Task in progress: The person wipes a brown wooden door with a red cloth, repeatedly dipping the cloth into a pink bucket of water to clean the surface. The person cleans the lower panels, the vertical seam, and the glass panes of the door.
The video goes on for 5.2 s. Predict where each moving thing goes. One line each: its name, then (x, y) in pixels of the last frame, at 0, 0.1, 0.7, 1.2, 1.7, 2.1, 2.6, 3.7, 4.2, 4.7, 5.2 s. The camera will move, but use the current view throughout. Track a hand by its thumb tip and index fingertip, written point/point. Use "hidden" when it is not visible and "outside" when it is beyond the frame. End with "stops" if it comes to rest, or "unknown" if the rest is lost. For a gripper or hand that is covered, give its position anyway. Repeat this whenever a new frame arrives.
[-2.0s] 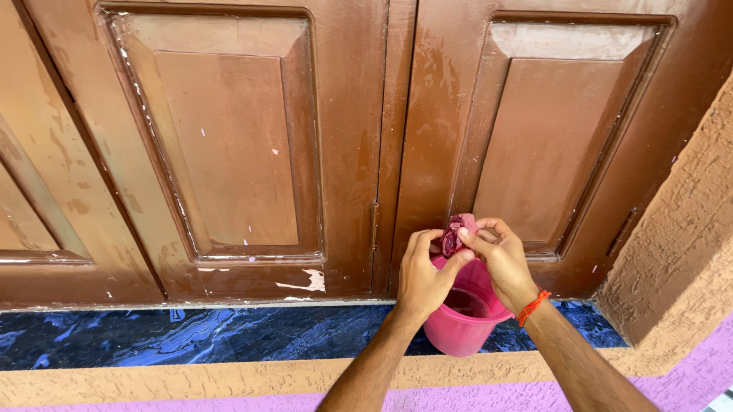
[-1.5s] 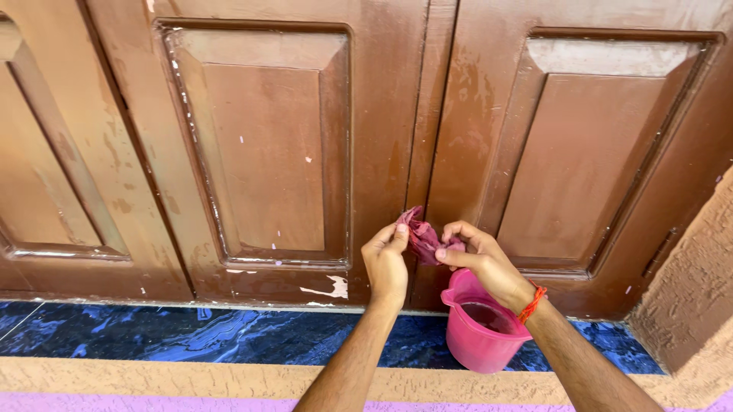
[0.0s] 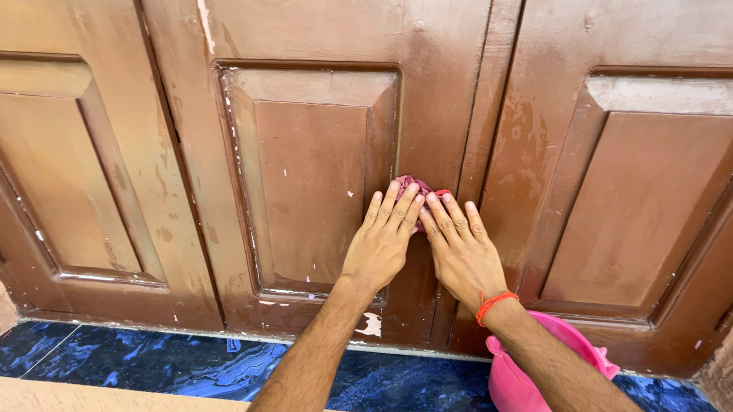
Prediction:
red cleaning cloth: (418, 195) (419, 188) (451, 3) (443, 62) (416, 195) (411, 244) (403, 289) (326, 293) (272, 284) (254, 172) (244, 75)
left hand: (409, 228)/(417, 193) (402, 222)/(418, 185) (433, 50)/outside (423, 113)/(439, 64) (404, 231)/(414, 199) (398, 271)/(407, 245) (393, 311)/(397, 297) (319, 319)/(323, 297) (262, 307)/(263, 294) (242, 196)/(242, 179) (240, 102)/(237, 85)
right hand: (439, 242)/(425, 206) (443, 234)/(428, 198) (486, 68)/(460, 21) (469, 118)/(452, 88) (441, 242)/(426, 213) (431, 287)/(418, 258) (422, 323)/(413, 304) (347, 325)/(337, 301) (287, 313)/(281, 299) (265, 196)/(253, 179) (268, 104)/(244, 75)

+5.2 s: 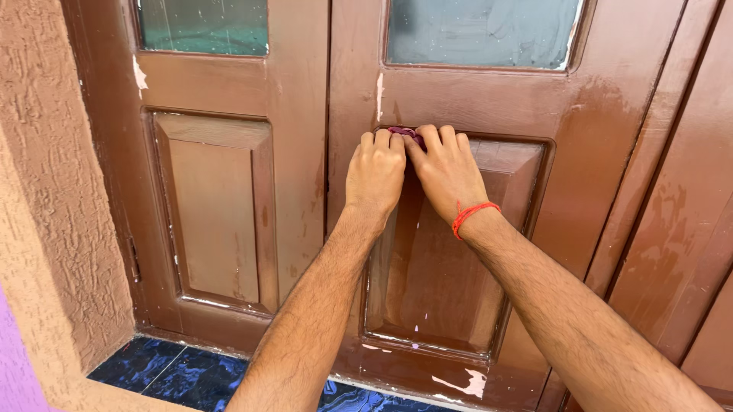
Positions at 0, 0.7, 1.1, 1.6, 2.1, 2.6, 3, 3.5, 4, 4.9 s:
red cleaning cloth: (405, 135) (503, 151) (498, 213) (478, 313) (468, 241) (433, 248) (405, 333) (414, 193) (474, 187) (445, 347)
left hand: (392, 156)/(393, 142) (479, 182)/(492, 153) (476, 231)/(485, 209) (457, 332)/(464, 317) (443, 257)/(454, 240) (428, 266)/(420, 190) (383, 271)/(413, 195) (373, 270)/(382, 193) (377, 269)/(385, 194) (357, 304)/(383, 232)
right hand: (425, 161)/(409, 136) (521, 183)/(507, 156) (500, 238)/(501, 226) (483, 339)/(480, 327) (486, 264)/(473, 244) (443, 270)/(440, 237) (430, 347)/(414, 320) (428, 197)/(429, 194) (482, 198)/(492, 199) (456, 360)/(461, 360)

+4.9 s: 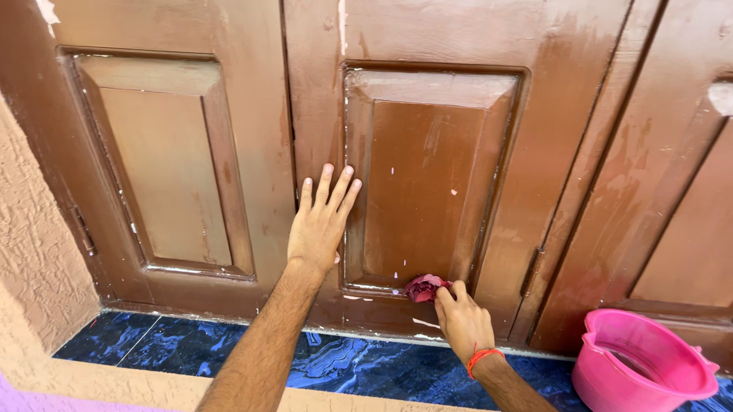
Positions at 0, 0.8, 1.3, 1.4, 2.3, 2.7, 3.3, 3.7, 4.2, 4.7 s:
red cleaning cloth: (426, 287) (447, 292) (445, 294) (446, 292) (469, 241) (531, 97) (510, 141) (484, 218) (472, 119) (442, 92)
left hand: (334, 255)/(356, 178) (353, 268)/(355, 214) (376, 320)/(371, 288) (375, 321)/(371, 288) (413, 255)/(405, 228) (443, 151)/(435, 85) (467, 152)/(441, 93) (471, 154)/(440, 102) (453, 150)/(442, 94) (439, 148)/(426, 93)
right hand: (437, 299)/(442, 298) (454, 297)/(460, 296) (450, 298)/(457, 298) (451, 300)/(458, 299) (478, 243)/(487, 237) (551, 99)/(563, 73) (501, 165)/(513, 144) (489, 236)/(493, 220) (478, 131)/(479, 104) (436, 118)/(443, 89)

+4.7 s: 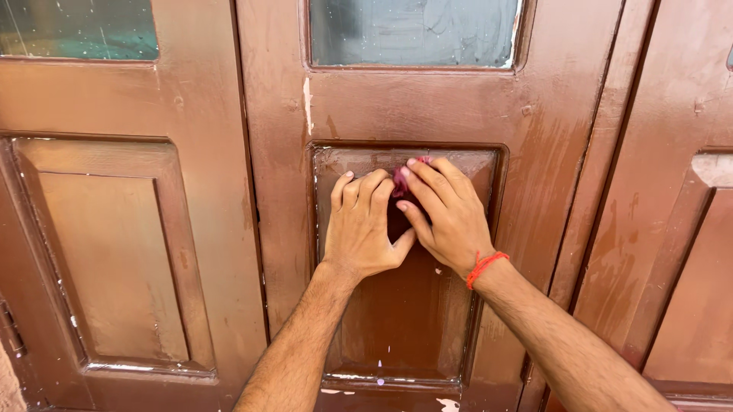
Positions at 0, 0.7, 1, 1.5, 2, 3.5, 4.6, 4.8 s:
red cleaning cloth: (407, 177) (396, 175) (392, 175) (347, 169) (292, 186) (270, 139) (271, 216) (286, 216)
left hand: (410, 227)/(392, 178) (390, 220)/(378, 180) (382, 218)/(375, 185) (339, 225)/(328, 180) (306, 252)/(279, 179) (262, 238)/(247, 196) stops
right hand: (403, 201)/(407, 175) (385, 170)/(388, 165) (386, 196)/(385, 170) (348, 183)/(344, 167) (304, 193)/(290, 177) (273, 157)/(264, 133) (274, 235)/(263, 223) (291, 231)/(281, 223)

